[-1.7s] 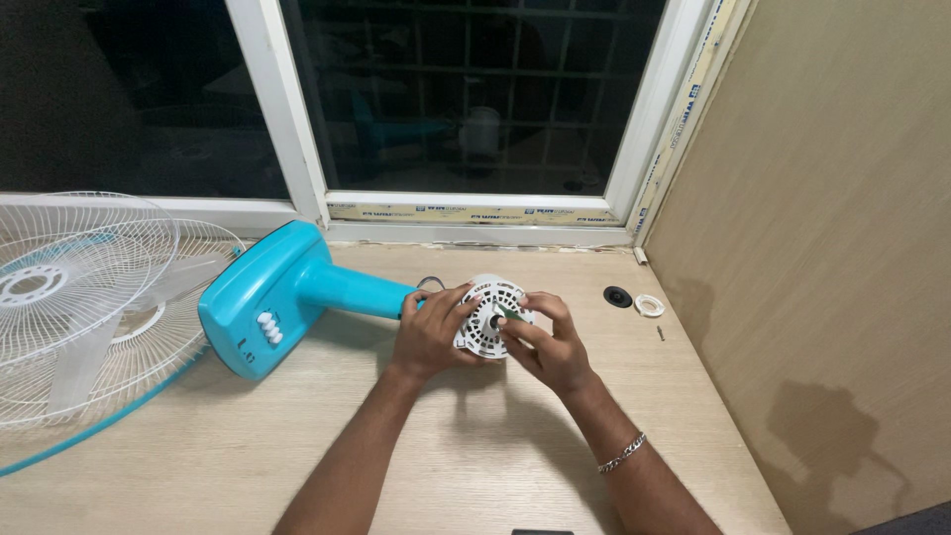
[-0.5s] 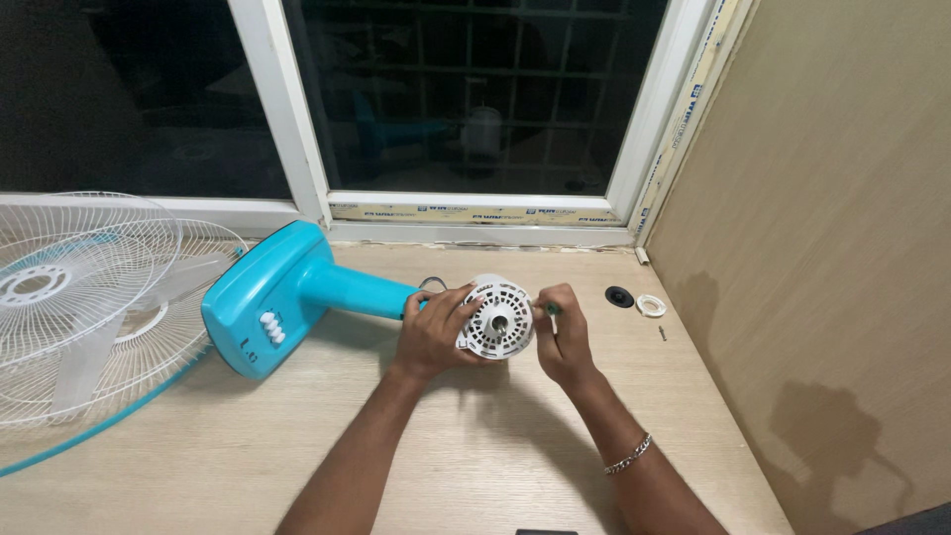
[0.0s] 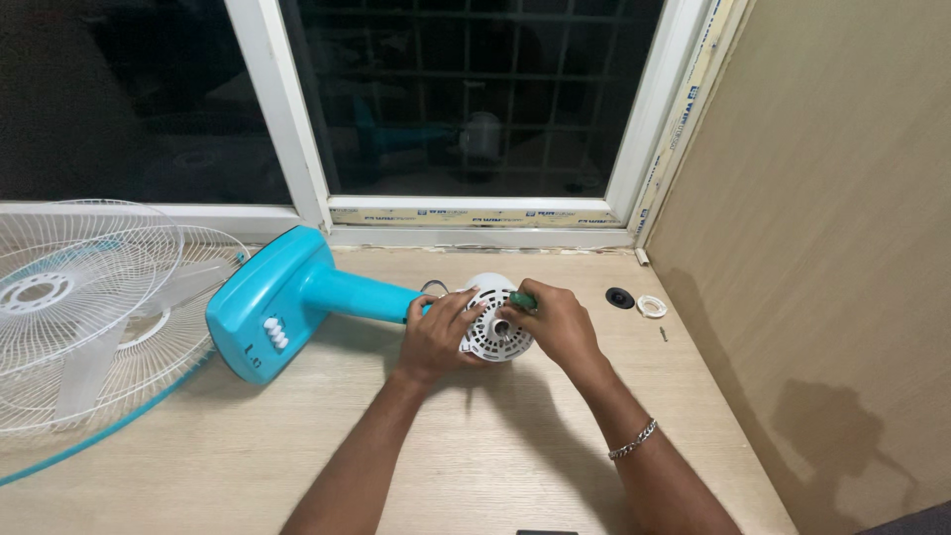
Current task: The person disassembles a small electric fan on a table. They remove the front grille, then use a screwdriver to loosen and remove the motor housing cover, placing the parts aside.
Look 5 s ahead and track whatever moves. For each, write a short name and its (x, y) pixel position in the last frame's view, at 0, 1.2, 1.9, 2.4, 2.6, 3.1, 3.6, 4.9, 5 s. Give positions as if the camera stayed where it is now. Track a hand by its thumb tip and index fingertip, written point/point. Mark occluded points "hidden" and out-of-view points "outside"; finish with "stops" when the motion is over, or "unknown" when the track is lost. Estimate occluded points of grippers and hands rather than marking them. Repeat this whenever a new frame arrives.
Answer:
green-handled screwdriver: (519, 300) (511, 308) (586, 297) (602, 316) (609, 315) (627, 302) (621, 283) (539, 305) (540, 305)
right hand: (500, 315)/(517, 315) (496, 312)/(506, 304) (563, 308)/(572, 282) (595, 332)/(601, 336) (602, 321)/(606, 321) (617, 304)/(617, 293) (613, 287)/(608, 270) (532, 310)/(543, 297) (535, 309)/(546, 296)

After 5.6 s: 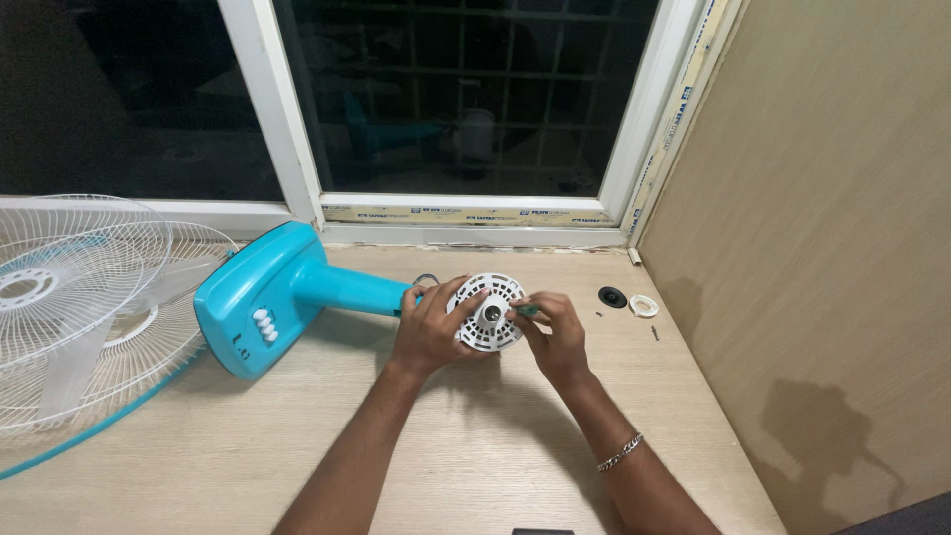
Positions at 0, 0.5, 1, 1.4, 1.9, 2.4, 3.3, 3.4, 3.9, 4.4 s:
right hand: (512, 317)/(530, 300) (505, 323)/(509, 314) (520, 315)/(521, 300) (518, 322)/(518, 311) (523, 326)/(531, 315) (524, 328)/(535, 320) (522, 330)/(525, 324) (530, 327)/(536, 319) (534, 332)/(535, 322) (517, 338)/(527, 330)

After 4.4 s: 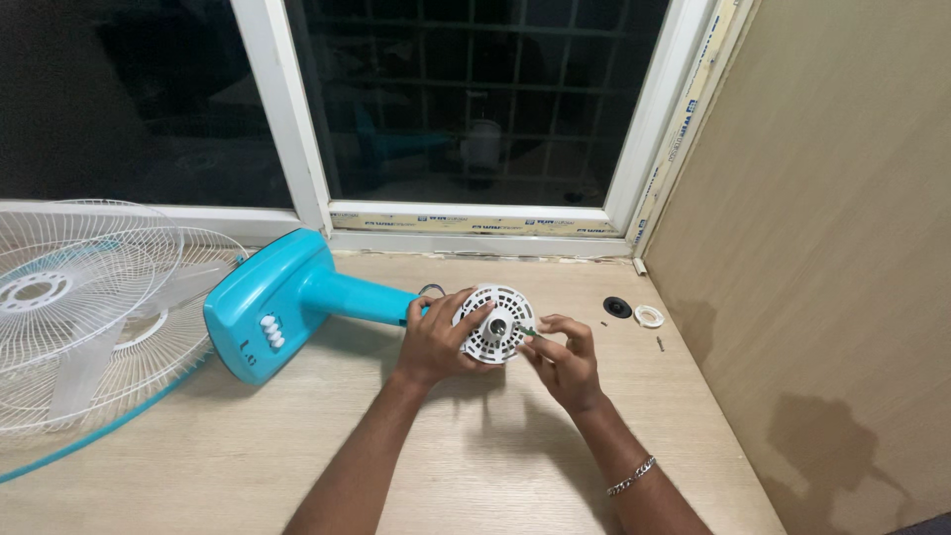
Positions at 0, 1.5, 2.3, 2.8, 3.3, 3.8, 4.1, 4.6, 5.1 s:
green-handled screwdriver: (529, 331) (532, 343) (538, 346) (618, 314) (610, 325) (643, 303) (626, 306) (571, 318) (539, 337)
left hand: (501, 368)/(491, 306) (502, 369)/(490, 308) (501, 374)/(492, 309) (503, 375)/(493, 312) (504, 375)/(494, 311) (502, 376)/(492, 312) (502, 358)/(472, 299) stops
right hand: (522, 348)/(531, 340) (520, 341)/(521, 324) (523, 338)/(523, 325) (606, 316)/(612, 308) (603, 331)/(610, 323) (637, 300)/(637, 282) (628, 301)/(619, 303) (571, 318)/(562, 310) (529, 339)/(540, 328)

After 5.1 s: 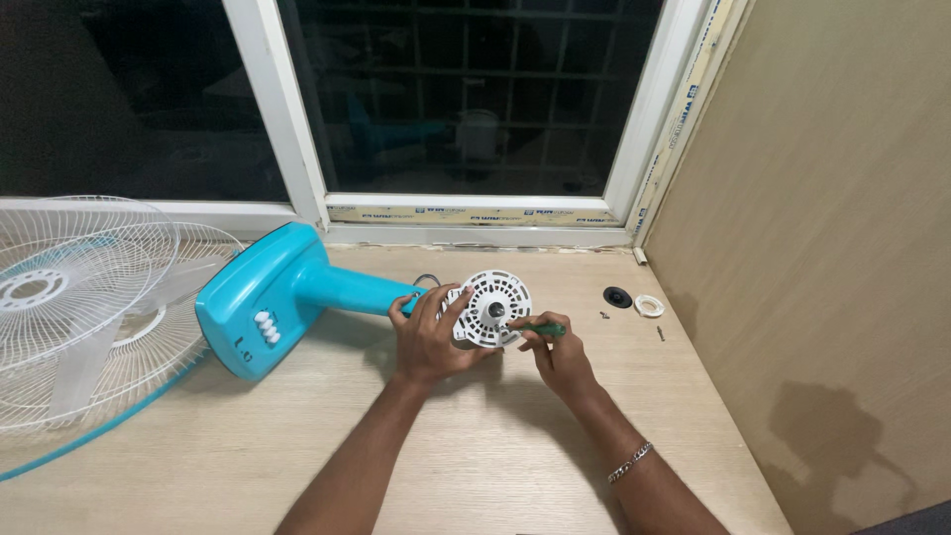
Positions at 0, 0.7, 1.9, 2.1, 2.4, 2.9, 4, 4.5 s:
green-handled screwdriver: (536, 328) (534, 329) (517, 326) (516, 325) (514, 324) (502, 326) stops
right hand: (526, 331)/(537, 320) (521, 332)/(540, 320) (504, 334)/(511, 305) (504, 331)/(511, 306) (508, 330)/(510, 307) (498, 338)/(494, 325) (504, 338)/(500, 322) (502, 334)/(502, 320)

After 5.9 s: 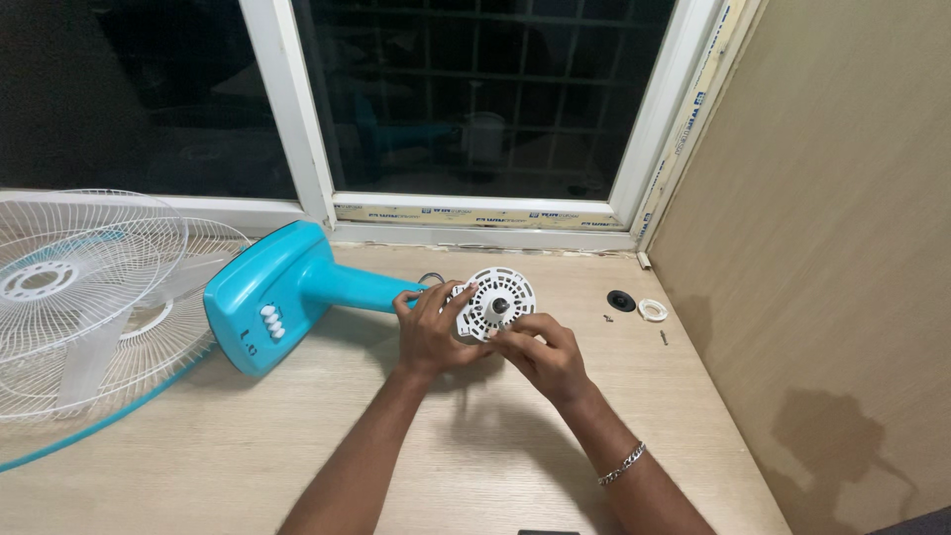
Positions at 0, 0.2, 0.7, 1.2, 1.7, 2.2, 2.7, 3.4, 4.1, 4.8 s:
green-handled screwdriver: (505, 333) (500, 329) (510, 330) (508, 329) (512, 322) (620, 449) hidden hidden (624, 519) (526, 292)
right hand: (491, 346)/(494, 334) (496, 342)/(489, 330) (501, 340)/(501, 332) (500, 346)/(501, 336) (514, 334)/(516, 314) (708, 429)/(708, 375) (755, 451)/(737, 504) outside/(709, 534) (659, 491)/(659, 466) (523, 291)/(524, 281)

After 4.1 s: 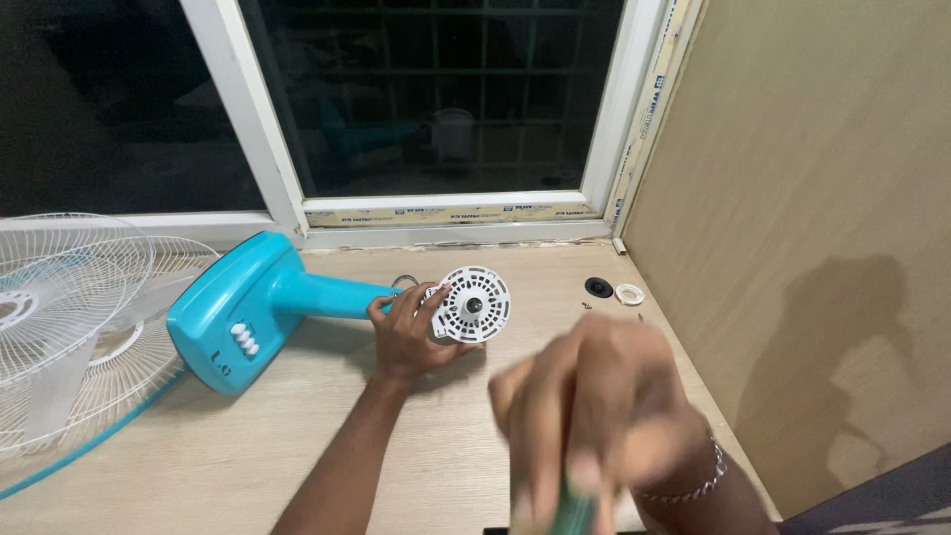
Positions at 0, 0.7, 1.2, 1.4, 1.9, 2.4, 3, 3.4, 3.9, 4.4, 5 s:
green-handled screwdriver: (572, 513) (497, 288) (492, 306) (491, 306) (491, 305) (486, 304) (478, 306) (465, 306) (469, 305) (464, 305) (463, 311)
right hand: (604, 481)/(607, 456) (493, 287)/(494, 277) (481, 311)/(490, 297) (478, 312)/(492, 298) (477, 310)/(492, 295) (473, 310)/(488, 292) (464, 315)/(476, 295) (464, 317)/(460, 298) (467, 312)/(459, 294) (467, 312)/(464, 298) (463, 327)/(462, 311)

